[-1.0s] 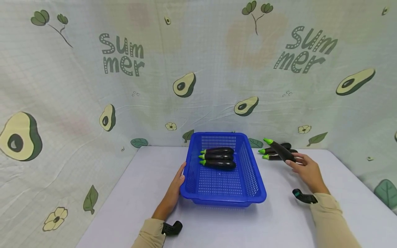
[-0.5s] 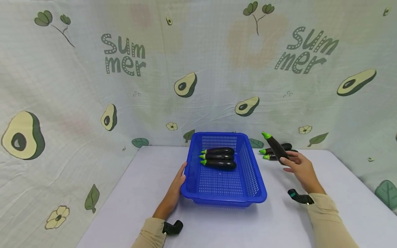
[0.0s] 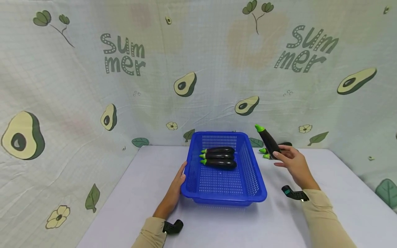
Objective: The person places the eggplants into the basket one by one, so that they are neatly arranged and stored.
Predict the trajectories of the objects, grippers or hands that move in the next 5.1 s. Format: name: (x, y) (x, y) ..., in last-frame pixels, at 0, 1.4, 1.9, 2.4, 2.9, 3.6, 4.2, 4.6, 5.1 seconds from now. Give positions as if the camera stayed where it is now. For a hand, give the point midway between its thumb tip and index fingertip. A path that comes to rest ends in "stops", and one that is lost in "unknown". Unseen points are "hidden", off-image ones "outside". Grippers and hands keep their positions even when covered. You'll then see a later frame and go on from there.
dark purple eggplant with green stem: (269, 141) (252, 142) (240, 143) (228, 146) (222, 152) (219, 159) (217, 162) (218, 163) (219, 165)
right hand: (279, 151) (263, 152) (250, 151) (241, 153) (235, 155) (231, 161) (230, 164) (230, 165) (230, 167)

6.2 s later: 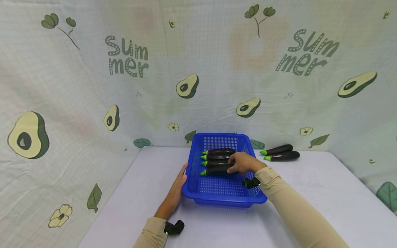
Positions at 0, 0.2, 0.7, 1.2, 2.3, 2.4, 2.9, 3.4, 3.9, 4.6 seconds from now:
dark purple eggplant with green stem: (219, 170) (219, 171) (219, 171) (219, 172) (222, 181) stops
right hand: (230, 170) (230, 171) (231, 172) (232, 172) (245, 150) (249, 149) (268, 150) (281, 154) (291, 156) (294, 156)

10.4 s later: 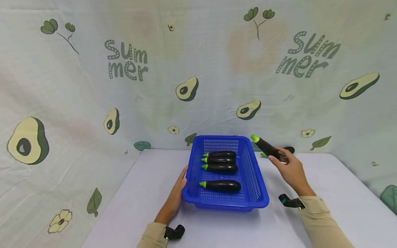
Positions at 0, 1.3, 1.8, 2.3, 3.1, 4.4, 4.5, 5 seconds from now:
dark purple eggplant with green stem: (268, 149) (249, 153) (244, 152) (236, 153) (226, 156) (221, 174) stops
right hand: (277, 153) (259, 157) (254, 157) (247, 157) (237, 161) (233, 168) (234, 166) (247, 152)

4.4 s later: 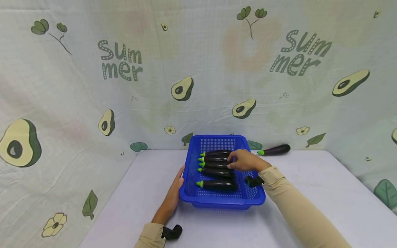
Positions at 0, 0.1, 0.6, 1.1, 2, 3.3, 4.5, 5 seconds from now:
right hand: (230, 167) (230, 165) (242, 151) (259, 152) (278, 154) (282, 152) stops

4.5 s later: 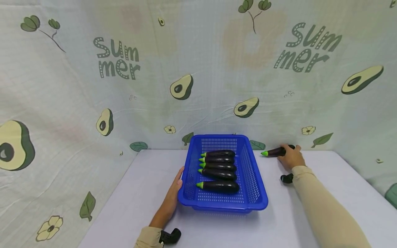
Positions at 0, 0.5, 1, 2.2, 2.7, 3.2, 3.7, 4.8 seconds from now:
dark purple eggplant with green stem: (279, 152) (278, 151) (280, 150) (284, 153) (283, 152) (273, 153) (269, 152) (260, 147)
right hand: (285, 153) (285, 153) (286, 152) (288, 153) (288, 153) (282, 155) (276, 154) (268, 149)

